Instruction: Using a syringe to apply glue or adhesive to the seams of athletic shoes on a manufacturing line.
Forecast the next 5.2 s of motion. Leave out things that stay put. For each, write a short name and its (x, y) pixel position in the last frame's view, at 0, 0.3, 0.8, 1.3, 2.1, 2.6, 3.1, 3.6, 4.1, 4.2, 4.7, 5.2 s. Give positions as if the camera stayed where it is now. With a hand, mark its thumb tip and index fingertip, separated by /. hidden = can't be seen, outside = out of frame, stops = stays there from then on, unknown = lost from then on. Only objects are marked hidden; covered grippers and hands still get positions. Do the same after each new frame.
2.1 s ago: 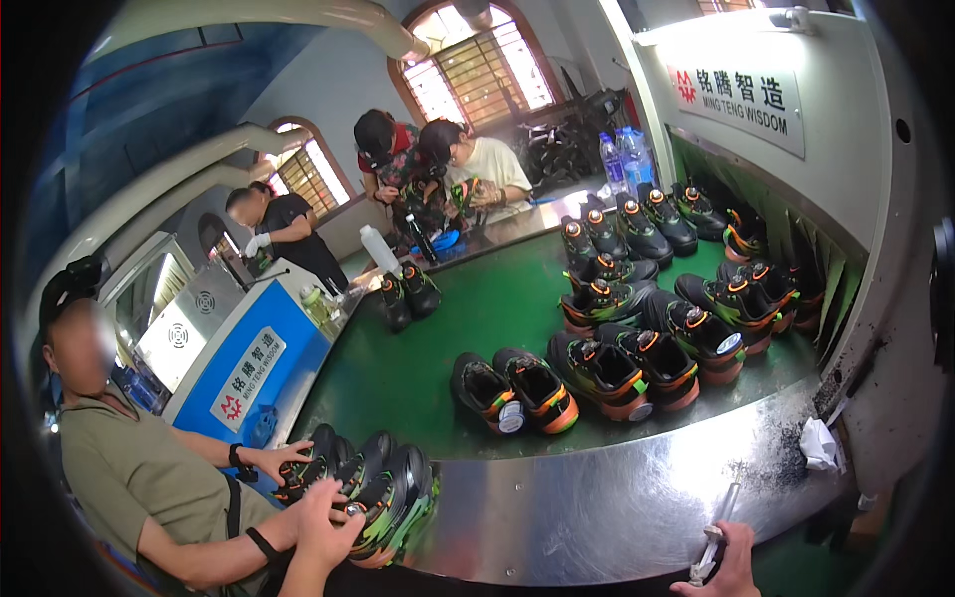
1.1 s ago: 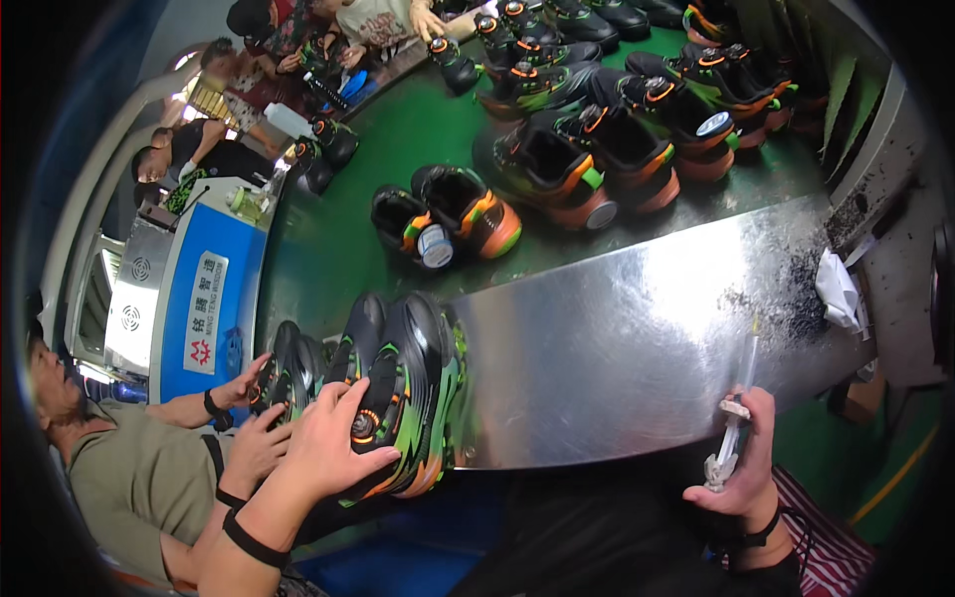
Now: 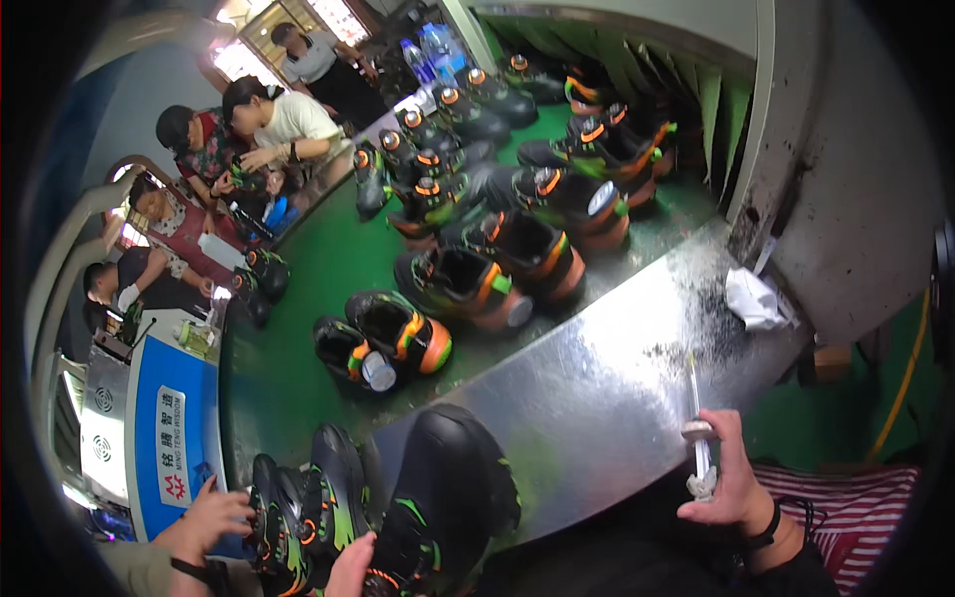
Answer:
clear glue syringe: (698, 425) (716, 416) (670, 486) (608, 465) (595, 473) (686, 410) (702, 397) (706, 411) (711, 412) (709, 413) (699, 422) (725, 416)
black, green and orange sneaker: (436, 507) (480, 493) (471, 487) (470, 491) (470, 486) (496, 492) (426, 500) (452, 514) (458, 503) (457, 501) (480, 483) (496, 514)
left hand: (419, 595)/(370, 543) (429, 555)/(428, 506) (418, 558)/(413, 499) (420, 566)/(406, 505) (429, 558)/(413, 507) (469, 554)/(452, 497) (417, 550)/(416, 511) (435, 557)/(449, 526) (469, 576)/(488, 556) (464, 576)/(482, 557) (445, 529)/(463, 513) (481, 581)/(503, 569)
right hand: (674, 513)/(705, 418) (700, 496)/(728, 390) (704, 590)/(680, 481) (716, 527)/(613, 458) (686, 556)/(603, 472) (671, 501)/(698, 394) (702, 458)/(721, 368) (697, 494)/(727, 376) (718, 489)/(732, 380) (721, 492)/(730, 384) (697, 509)/(719, 396) (751, 474)/(756, 381)

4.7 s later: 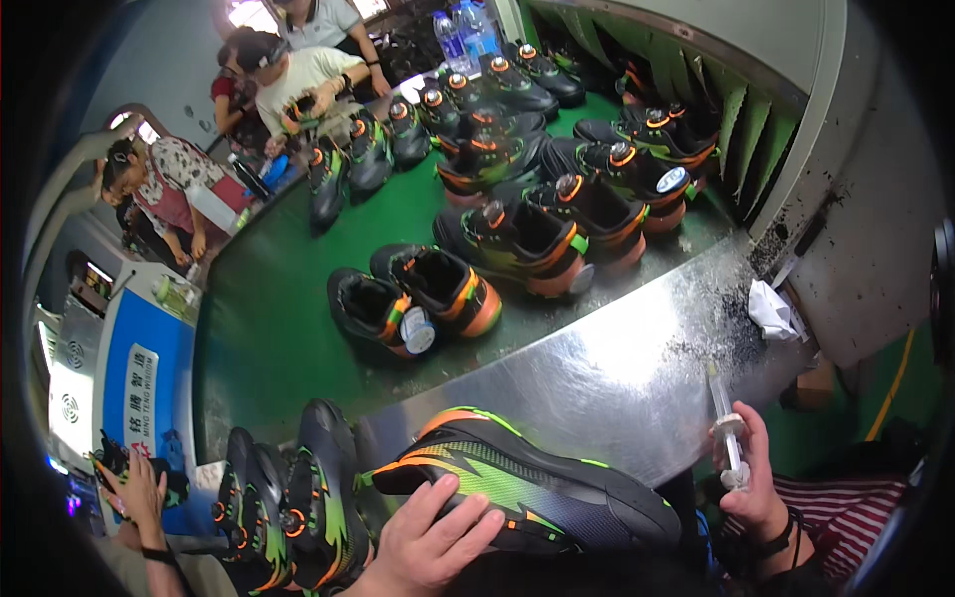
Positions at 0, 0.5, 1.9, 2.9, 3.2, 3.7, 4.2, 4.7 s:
clear glue syringe: (727, 425) (755, 420) (733, 453) (680, 489) (645, 518) (646, 511) (628, 518) (627, 533)
black, green and orange sneaker: (515, 485) (526, 518) (557, 485) (511, 505) (514, 495) (523, 494) (518, 493) (513, 497)
left hand: (472, 536)/(496, 519) (512, 592)/(540, 578) (539, 518)/(547, 460) (489, 540)/(456, 491) (501, 545)/(478, 497) (516, 553)/(492, 507) (515, 556)/(487, 508) (510, 558)/(480, 510)
right hand: (729, 508)/(740, 402) (792, 471)/(778, 389) (699, 517)/(742, 419) (754, 568)/(685, 465) (751, 572)/(653, 507) (751, 558)/(648, 507) (711, 592)/(631, 506) outside/(633, 527)

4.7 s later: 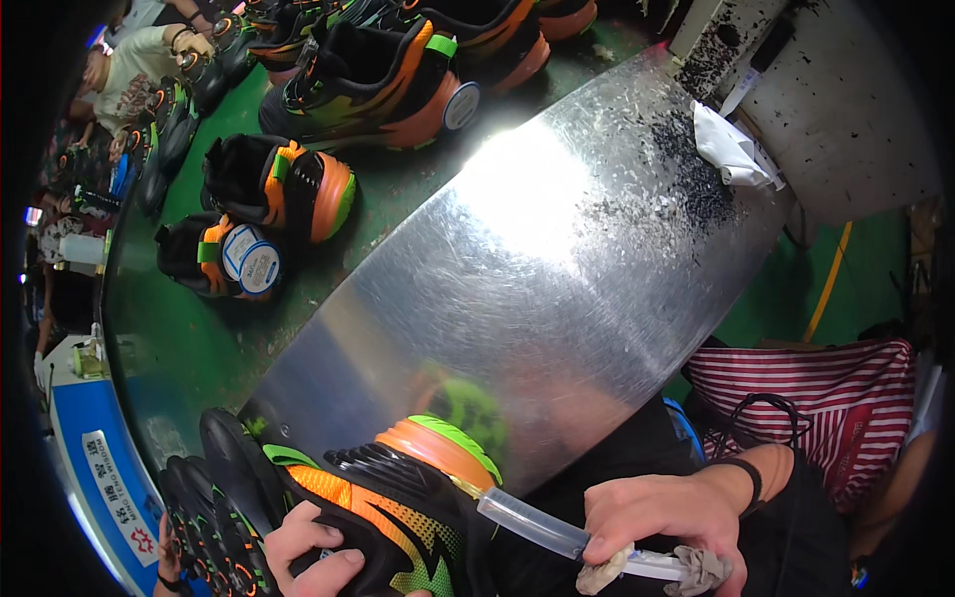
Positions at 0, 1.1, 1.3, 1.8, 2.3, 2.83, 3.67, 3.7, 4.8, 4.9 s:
clear glue syringe: (582, 546) (603, 565) (743, 418) (706, 381) (712, 360) (715, 528) (702, 530) (703, 530) (769, 388) (763, 379)
black, green and orange sneaker: (400, 515) (409, 517) (422, 520) (429, 515) (436, 515) (452, 522) (455, 526) (456, 527) (444, 500) (414, 502)
left hand: (431, 594)/(353, 555) (441, 594)/(370, 557) outside (446, 588)/outside outside (519, 596)/(546, 596) outside outside (483, 586)/(533, 596) (472, 591)/(499, 585)
right hand: outside/(585, 555) outside/(611, 587) (757, 572)/(758, 398) (735, 524)/(707, 351) (754, 499)/(729, 300) (862, 506)/(727, 518) (858, 502)/(703, 526) (860, 503)/(704, 526) (849, 491)/(768, 348) (841, 481)/(758, 332)

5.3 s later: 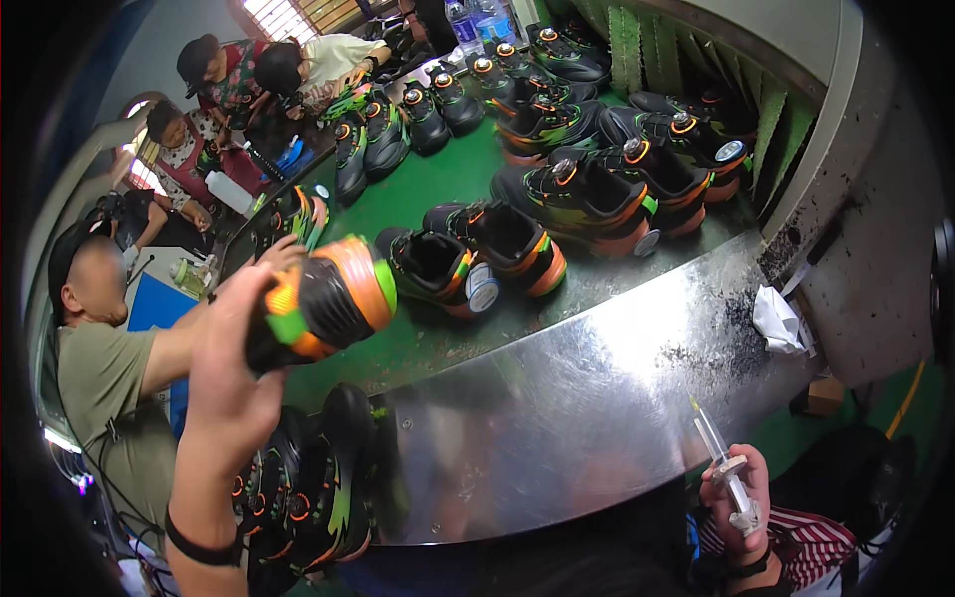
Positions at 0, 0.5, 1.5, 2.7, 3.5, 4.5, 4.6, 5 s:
clear glue syringe: (725, 464) (726, 453) (710, 462) (711, 457) (710, 458) (702, 450) (701, 451) (716, 446)
black, green and orange sneaker: (316, 303) (408, 309) stops
black, green and orange sneaker with round tag: (336, 478) (336, 478) (394, 484) (449, 498) (464, 508) (285, 360) (323, 355) (357, 334)
left hand: (275, 362)/(264, 273) (350, 342)/(355, 277) (368, 510)/(398, 472) (455, 532)/(454, 506) (456, 533)/(394, 458) (261, 374)/(270, 329) (301, 366)/(315, 329) (258, 404)/(243, 355)
right hand: (755, 545)/(735, 442) (742, 541)/(742, 433) (714, 556)/(718, 446) (696, 569)/(719, 445) (698, 566)/(729, 438) (687, 548)/(723, 432) (689, 543)/(723, 432) (705, 541)/(737, 425)

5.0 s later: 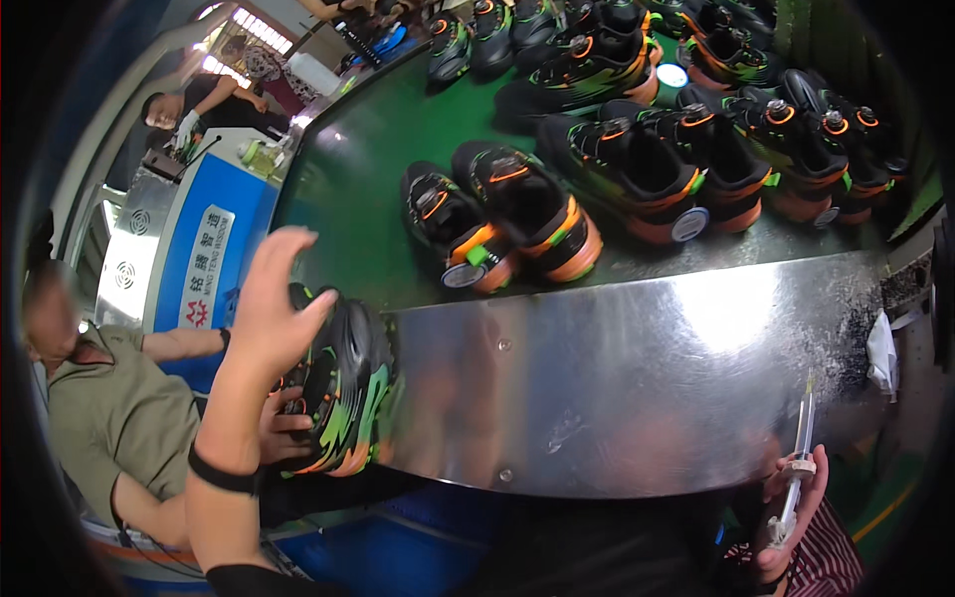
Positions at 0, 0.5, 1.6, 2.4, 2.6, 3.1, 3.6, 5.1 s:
clear glue syringe: (800, 460) (780, 471) (797, 467) (769, 514) (732, 547) (693, 549) (687, 545) (678, 490)
black, green and orange sneaker: (351, 388) (397, 408) (500, 435) (558, 487) (551, 486) (548, 487) (541, 493) (554, 487)
left hand: (317, 298)/(310, 237) (374, 467)/(368, 411) (464, 458)/(464, 398) (523, 530)/(511, 501) (528, 539)/(520, 514) (515, 541)/(525, 530) (506, 540)/(517, 534) (536, 529)/(548, 523)
right hand: (762, 559)/(817, 444) (737, 576)/(799, 451) (740, 575)/(810, 454) outside/(788, 504) outside/(750, 542) (803, 588)/(702, 546) (807, 575)/(695, 542) outside/(692, 520)

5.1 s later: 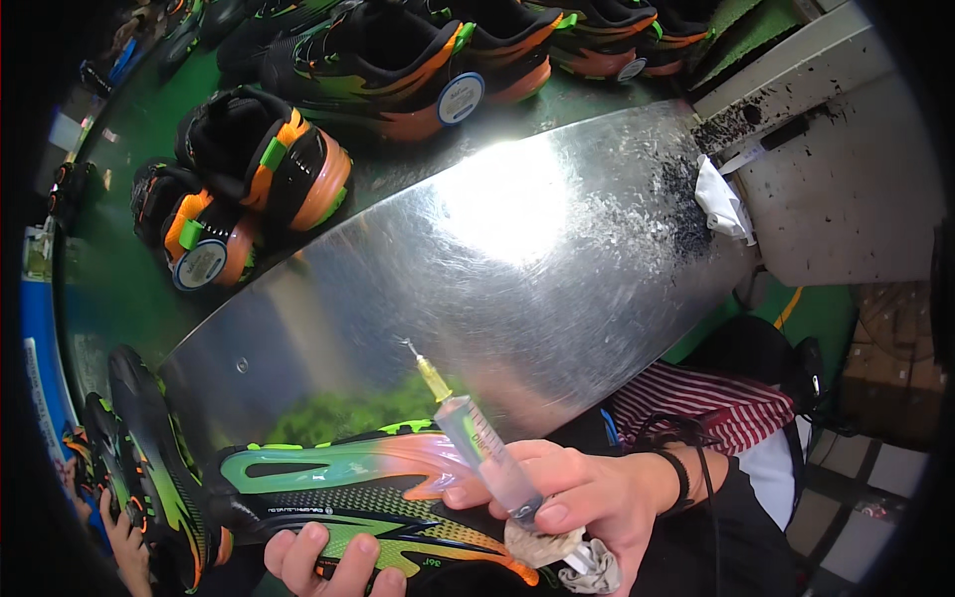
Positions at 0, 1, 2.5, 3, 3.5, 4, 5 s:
clear glue syringe: (507, 481) (653, 407) (645, 388) (659, 358) (662, 342) (666, 335) (601, 542)
black, green and orange sneaker: (373, 507) (289, 458) hidden (152, 252) stops
black, green and orange sneaker: (161, 466) (161, 466) hidden (226, 431) (242, 447) (278, 480) (333, 503)
left hand: (386, 566)/(387, 562) outside/(164, 454) unknown
right hand: outside/(541, 556) (674, 542)/(655, 365) (615, 495)/(651, 348) (690, 490)/(668, 320) (670, 473)/(671, 316) (692, 456)/(673, 303) (748, 565)/(608, 537)

